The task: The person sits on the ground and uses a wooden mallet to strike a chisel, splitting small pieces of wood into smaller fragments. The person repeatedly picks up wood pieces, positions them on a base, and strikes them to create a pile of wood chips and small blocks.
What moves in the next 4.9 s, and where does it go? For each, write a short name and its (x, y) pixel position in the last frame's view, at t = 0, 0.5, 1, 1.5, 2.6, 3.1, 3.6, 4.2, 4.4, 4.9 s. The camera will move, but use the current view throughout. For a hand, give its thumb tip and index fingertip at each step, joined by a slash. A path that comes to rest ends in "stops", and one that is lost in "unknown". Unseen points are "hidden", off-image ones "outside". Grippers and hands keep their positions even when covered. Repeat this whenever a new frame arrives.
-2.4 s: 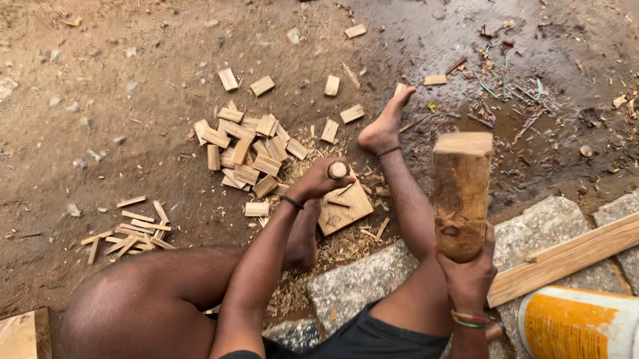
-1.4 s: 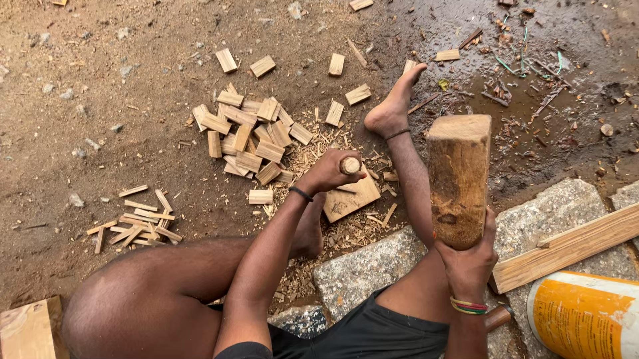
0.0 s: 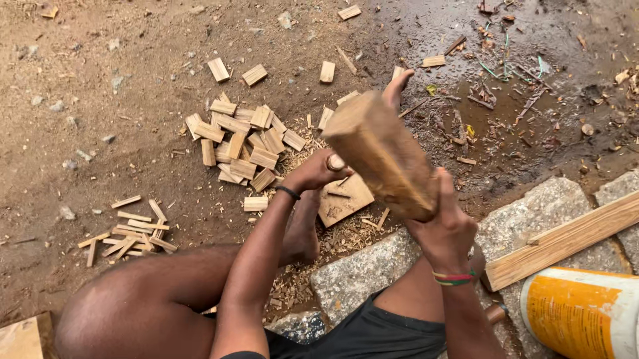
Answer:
wooden mallet: (389, 165) (368, 185) (431, 179) (460, 195) (456, 186) (465, 151) (375, 156) (382, 186) (424, 211) (382, 250)
wide chisel with wooden handle: (335, 164) (335, 167) (334, 169) (331, 154) (347, 163) (336, 164) (335, 166) (321, 174) (306, 159) (301, 133)
left hand: (352, 175)/(352, 159) (344, 181)/(343, 168) (346, 180)/(343, 175) (350, 162)/(338, 161) (360, 174)/(351, 169) (352, 173)/(340, 168) (347, 177)/(346, 160) (335, 185)/(329, 177) (326, 163)/(319, 164) (328, 132)/(316, 134)
right hand: (398, 204)/(443, 166) (400, 221)/(410, 183) (426, 226)/(474, 191) (435, 238)/(488, 212) (424, 231)/(481, 200) (432, 205)/(501, 175) (397, 195)/(435, 156) (398, 231)/(430, 189) (414, 262)/(451, 231) (394, 304)/(421, 262)

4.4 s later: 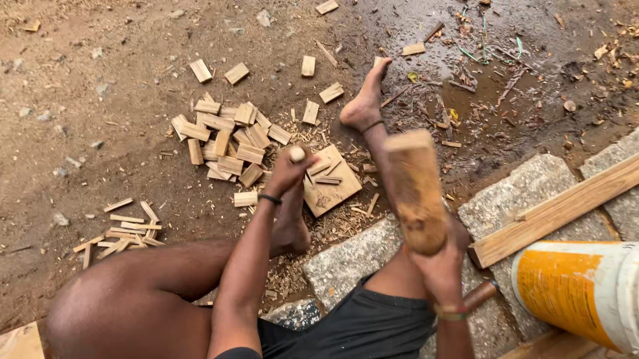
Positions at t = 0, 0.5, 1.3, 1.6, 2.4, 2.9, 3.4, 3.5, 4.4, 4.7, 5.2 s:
wooden mallet: (417, 199) (379, 242) (319, 272) stops
wide chisel with wooden handle: (297, 156) (286, 129) (280, 94) (163, 68) (171, 169) (168, 161) (160, 163) (158, 160) (149, 136) (153, 142) (156, 153)
bunch of split wood strips: (326, 177) (326, 177) (326, 177) (326, 177) (310, 158) (310, 166) (316, 156) (316, 153) hidden hidden hidden
left hand: (316, 159)/(310, 160) (312, 126)/(301, 129) (319, 87)/(307, 83) (226, 76)/(206, 85) (201, 180)/(195, 168) (199, 173)/(192, 159) (195, 172)/(189, 159) (189, 169)/(187, 153) (182, 131)/(166, 127) (180, 138)/(174, 132) (187, 156)/(179, 147)
right hand: (407, 248)/(440, 214) (391, 292)/(415, 248) (368, 274)/(368, 258) (317, 190)/(315, 177) (319, 176)/(319, 142) (314, 183)/(314, 169) (317, 169)/(323, 160) (315, 164)/(320, 158) (208, 157)/(203, 150) (222, 154)/(228, 138) (230, 169)/(231, 160)

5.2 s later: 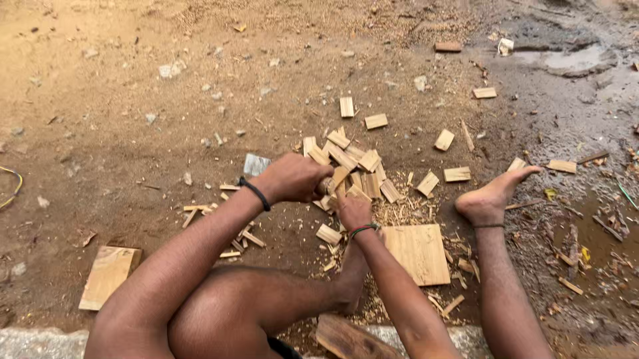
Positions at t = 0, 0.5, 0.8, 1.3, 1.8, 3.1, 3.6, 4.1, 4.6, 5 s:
wooden mallet: (355, 340) (355, 340) (355, 340) (355, 340) (355, 340) outside outside outside outside outside
wide chisel with wooden handle: (298, 177) (296, 171) (301, 172) (305, 175) (298, 172) (449, 208) (441, 218) (444, 221) stops
small wood block: (353, 185) (381, 203) (386, 223) (397, 241) (399, 240) hidden hidden hidden hidden hidden
left hand: (320, 191)/(318, 180) (316, 187)/(320, 173) (329, 190)/(324, 176) (327, 190)/(324, 179) (319, 190)/(323, 174) (470, 221)/(461, 208) (461, 229)/(455, 220) (464, 234)/(457, 226) (462, 239)/(456, 229) (460, 242)/(450, 231)
right hand: (336, 203)/(341, 195) (385, 211)/(386, 200) (388, 230)/(387, 223) (405, 249)/(402, 239) (407, 249)/(403, 238) outside outside outside outside outside

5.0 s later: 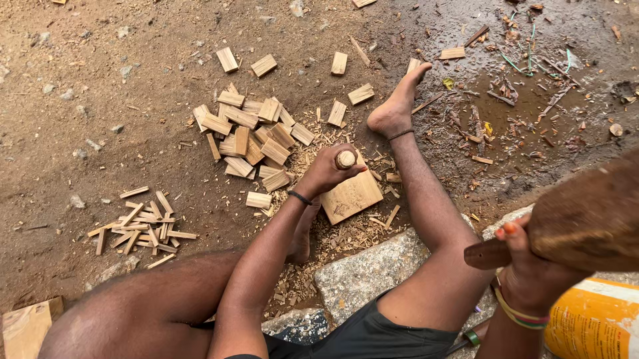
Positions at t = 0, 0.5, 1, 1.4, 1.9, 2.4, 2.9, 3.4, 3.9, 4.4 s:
wooden mallet: (579, 224) (383, 160) (370, 182) (421, 177) (467, 184) (470, 184) (498, 170) (504, 152) (371, 167) (364, 184)
wide chisel with wooden handle: (345, 160) (346, 171) (347, 175) (347, 178) (343, 165) (359, 190) (346, 168) (336, 164) hidden hidden
left hand: (364, 170)/(353, 164) (362, 179)/(360, 164) (357, 194)/(355, 172) (364, 191)/(356, 186) (362, 175)/(351, 170) (368, 195)/(364, 188) (365, 178)/(353, 174) (357, 174)/(347, 169) (354, 178)/(352, 157) (349, 183)/(349, 168)
right hand: (508, 224)/(555, 217) (405, 203)/(436, 156) (407, 211)/(410, 169) (421, 225)/(464, 183) (433, 236)/(481, 203) (423, 232)/(469, 207) (438, 225)/(488, 198) (442, 211)/(511, 184) (403, 205)/(426, 162) (397, 209)/(401, 168)

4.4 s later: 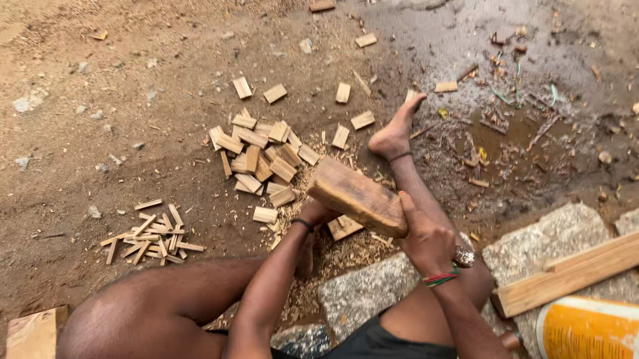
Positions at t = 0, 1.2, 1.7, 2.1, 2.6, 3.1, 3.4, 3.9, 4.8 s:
wooden mallet: (367, 201) (427, 180) (369, 192) (373, 197) (380, 186) (375, 189) stops
wide chisel with wooden handle: hidden (335, 183) (326, 177) (317, 173) (307, 166) (288, 167) (294, 175) (299, 177) (333, 188)
small wood block: hidden (345, 202) (345, 202) (345, 202) (345, 202) (325, 206) (324, 204) (323, 208) (343, 206)
left hand: (352, 203)/(353, 188) (355, 193)/(349, 189) (356, 205)/(356, 195) (352, 204)/(349, 182) (329, 167)/(319, 168) (312, 165)/(304, 168) (315, 172)/(307, 173) (319, 175)/(310, 174) (352, 193)/(342, 189)
right hand: (399, 227)/(402, 187) (418, 226)/(473, 196) (394, 229)/(415, 187) (399, 235)/(411, 191) (384, 218)/(408, 197) (321, 208)/(319, 205) (324, 210)/(319, 204) (325, 210)/(319, 202) (372, 206)/(373, 201)

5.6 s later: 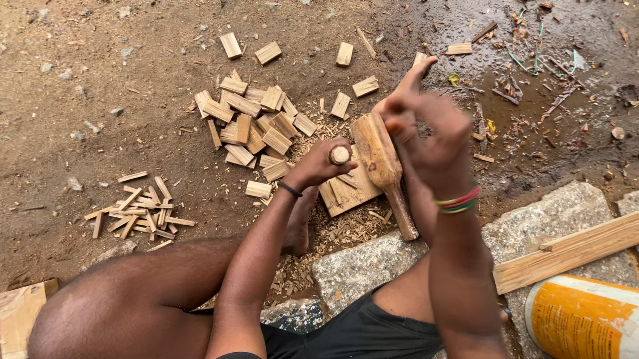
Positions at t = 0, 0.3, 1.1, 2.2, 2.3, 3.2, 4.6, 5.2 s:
wide chisel with wooden handle: (339, 156) (339, 158) (339, 161) (288, 139) (292, 139) (217, 99) (133, 131) (125, 129)
left hand: (356, 166)/(344, 162) (354, 169)/(345, 164) (352, 172)/(352, 159) (315, 138)/(303, 141) (318, 138)/(306, 140) (247, 110)/(243, 112) (151, 136)/(141, 129) (151, 133)/(137, 124)
right hand: (394, 117)/(391, 101) (399, 63)/(374, 58) (394, 66)/(372, 70) (353, 185)/(355, 173) (351, 188)/(353, 177) (344, 197)/(353, 188) (297, 160)/(301, 154) (276, 140)/(279, 137)

